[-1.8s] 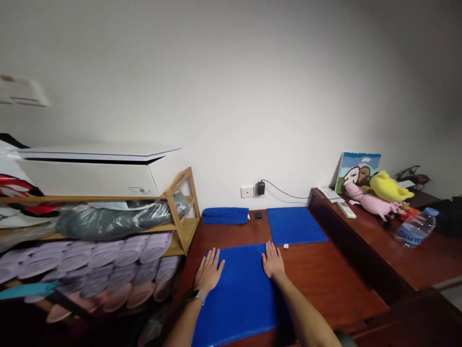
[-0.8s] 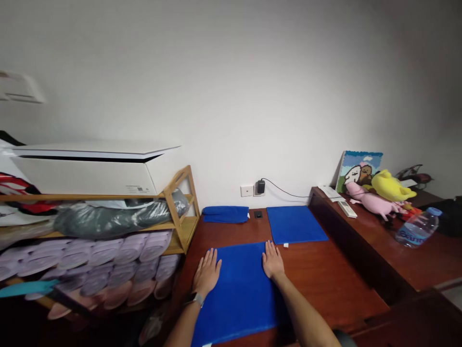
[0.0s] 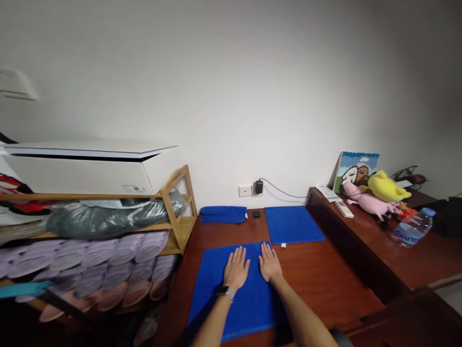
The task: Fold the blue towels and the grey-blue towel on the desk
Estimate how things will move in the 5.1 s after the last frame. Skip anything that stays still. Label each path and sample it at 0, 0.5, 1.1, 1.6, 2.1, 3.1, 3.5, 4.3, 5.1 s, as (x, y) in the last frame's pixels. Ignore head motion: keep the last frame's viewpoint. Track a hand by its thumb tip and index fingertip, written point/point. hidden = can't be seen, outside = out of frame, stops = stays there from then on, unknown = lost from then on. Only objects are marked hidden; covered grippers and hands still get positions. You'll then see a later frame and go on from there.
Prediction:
left hand: (245, 260)/(244, 248) (211, 264)/(208, 251) (247, 287)/(245, 271) (208, 303)/(204, 284) (241, 283)/(240, 267) (238, 276)/(238, 260) (222, 271)/(219, 259) (232, 264)/(231, 251) (210, 260)/(208, 249)
right hand: (260, 256)/(261, 245) (263, 267)/(264, 253) (265, 281)/(266, 266) (266, 288)/(268, 271) (265, 296)/(267, 278) (261, 269)/(264, 255) (261, 269)/(264, 256) (259, 254)/(261, 243) (260, 255)/(262, 244)

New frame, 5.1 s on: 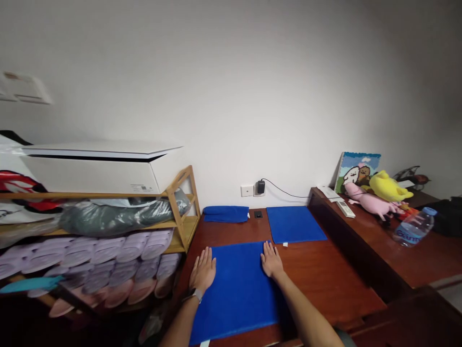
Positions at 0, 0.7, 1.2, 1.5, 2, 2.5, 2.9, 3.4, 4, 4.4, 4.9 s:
left hand: (213, 259)/(211, 248) (250, 266)/(249, 254) (222, 270)/(218, 258) (221, 269)/(218, 256) (246, 254)/(246, 244) (216, 256)/(213, 246) (250, 252)/(251, 242) (219, 260)/(216, 249) (252, 269)/(252, 254) (220, 283)/(217, 268) (210, 288)/(206, 271)
right hand: (262, 254)/(264, 244) (265, 260)/(266, 249) (261, 251)/(263, 241) (261, 251)/(264, 241) (262, 251)/(264, 241) (261, 251)/(263, 239) (261, 250)/(263, 240) (261, 250)/(263, 240) (263, 264)/(265, 251) (263, 264)/(265, 252) (266, 283)/(267, 268)

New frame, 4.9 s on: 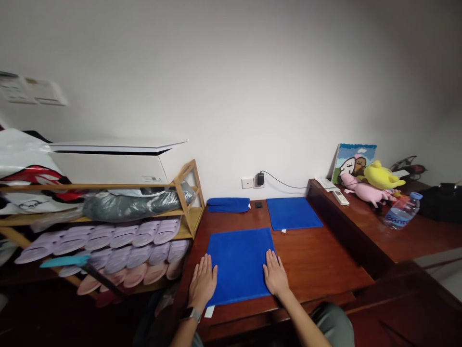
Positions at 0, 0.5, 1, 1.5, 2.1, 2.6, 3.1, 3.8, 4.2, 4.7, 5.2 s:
left hand: (215, 268)/(211, 254) (245, 272)/(243, 258) (209, 293)/(205, 273) (258, 279)/(259, 261) (217, 284)/(212, 267) (240, 269)/(237, 254) (214, 265)/(209, 252) (251, 249)/(250, 238) (220, 251)/(216, 242) (224, 249)/(221, 239) (229, 243)/(226, 235)
right hand: (265, 264)/(266, 252) (265, 266)/(267, 253) (265, 276)/(268, 261) (266, 280)/(267, 266) (266, 275)/(268, 261) (263, 259)/(265, 248) (263, 259)/(265, 248) (263, 247)/(264, 237) (263, 247)/(265, 237) (260, 239)/(262, 230) (260, 239)/(262, 230)

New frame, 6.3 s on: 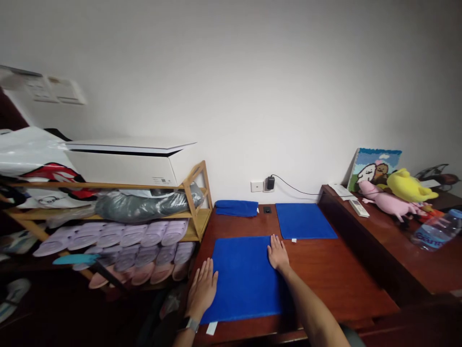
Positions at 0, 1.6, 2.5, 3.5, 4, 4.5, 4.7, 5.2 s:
blue towel with white tag: (244, 276) (251, 287) (262, 322) (283, 290) (321, 296) (312, 217) (313, 192) (306, 215)
left hand: (214, 273)/(212, 258) (198, 314)/(211, 307) (216, 318)/(222, 300) (218, 249)/(220, 248) (251, 256)/(244, 261) (280, 192)/(280, 191) (282, 185)/(284, 182) (283, 236)/(287, 237)
right hand: (269, 245)/(271, 236) (313, 298)/(296, 289) (325, 275)/(315, 276) (353, 250)/(337, 237) (394, 266)/(383, 259) (346, 196)/(341, 195) (345, 185)/(340, 183) (336, 236)/(331, 235)

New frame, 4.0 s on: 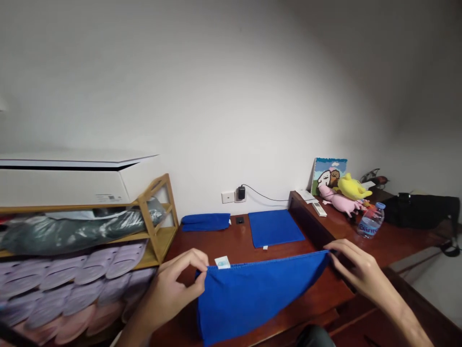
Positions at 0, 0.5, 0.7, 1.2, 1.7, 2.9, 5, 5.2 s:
blue towel with white tag: (258, 289) (274, 226) (276, 202) (274, 226) stops
blue towel with white tag: (206, 223) (206, 223) (206, 223) (206, 223) (206, 223) (204, 262) (219, 310) (226, 294)
left hand: (207, 268)/(200, 275) (246, 203)/(247, 201) (250, 195)/(253, 192) (256, 247)/(260, 248) (239, 258)/(242, 251) (209, 295)/(214, 292) (117, 262)/(106, 274) (113, 263)/(105, 268)
right hand: (331, 254)/(324, 250) (306, 201)/(302, 200) (306, 191)/(302, 190) (304, 240)/(300, 239) (303, 241)/(299, 239) (218, 301)/(210, 299) (327, 244)/(322, 242) (346, 247)/(341, 241)

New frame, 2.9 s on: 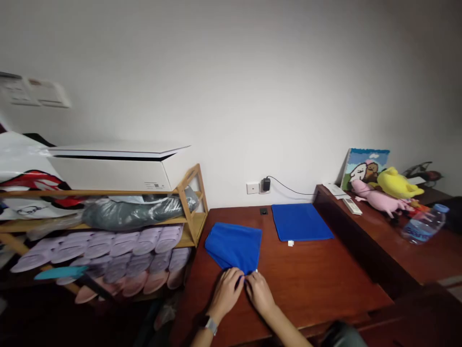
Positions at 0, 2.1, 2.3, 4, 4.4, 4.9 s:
blue towel with white tag: (235, 247) (262, 298) (268, 285) stops
left hand: (240, 276)/(244, 274) (168, 242)/(159, 251) (166, 243)/(158, 245) (190, 315)/(190, 323) (212, 283)/(212, 269) (220, 261)/(219, 250)
right hand: (248, 282)/(240, 279) (374, 246)/(363, 242) (400, 252)/(388, 244) (349, 297)/(345, 295) (296, 275)/(293, 262) (267, 257)/(267, 245)

